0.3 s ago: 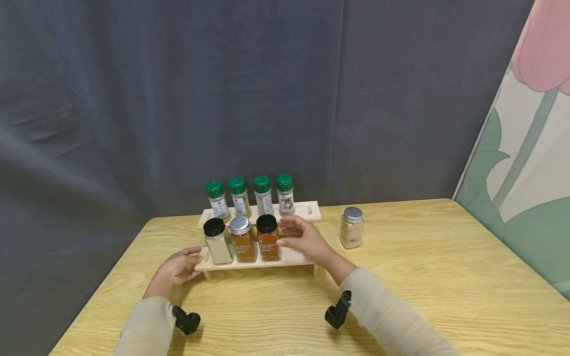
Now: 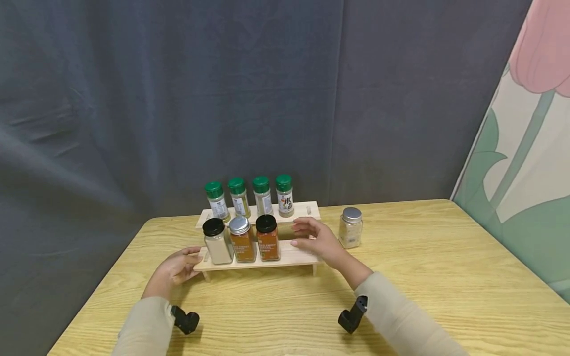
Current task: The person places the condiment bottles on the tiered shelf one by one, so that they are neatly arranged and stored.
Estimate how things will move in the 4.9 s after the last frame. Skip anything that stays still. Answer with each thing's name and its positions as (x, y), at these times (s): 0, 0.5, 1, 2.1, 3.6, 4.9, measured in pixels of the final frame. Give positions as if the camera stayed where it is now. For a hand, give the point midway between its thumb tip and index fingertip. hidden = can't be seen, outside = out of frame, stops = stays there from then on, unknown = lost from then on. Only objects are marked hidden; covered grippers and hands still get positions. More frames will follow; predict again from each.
silver-lidded glass jar of pale seasoning: (351, 227) (351, 227) (351, 227) (350, 228) (348, 231) (298, 237)
right hand: (299, 231) (337, 226) (374, 221) (361, 218) (356, 222) (304, 228)

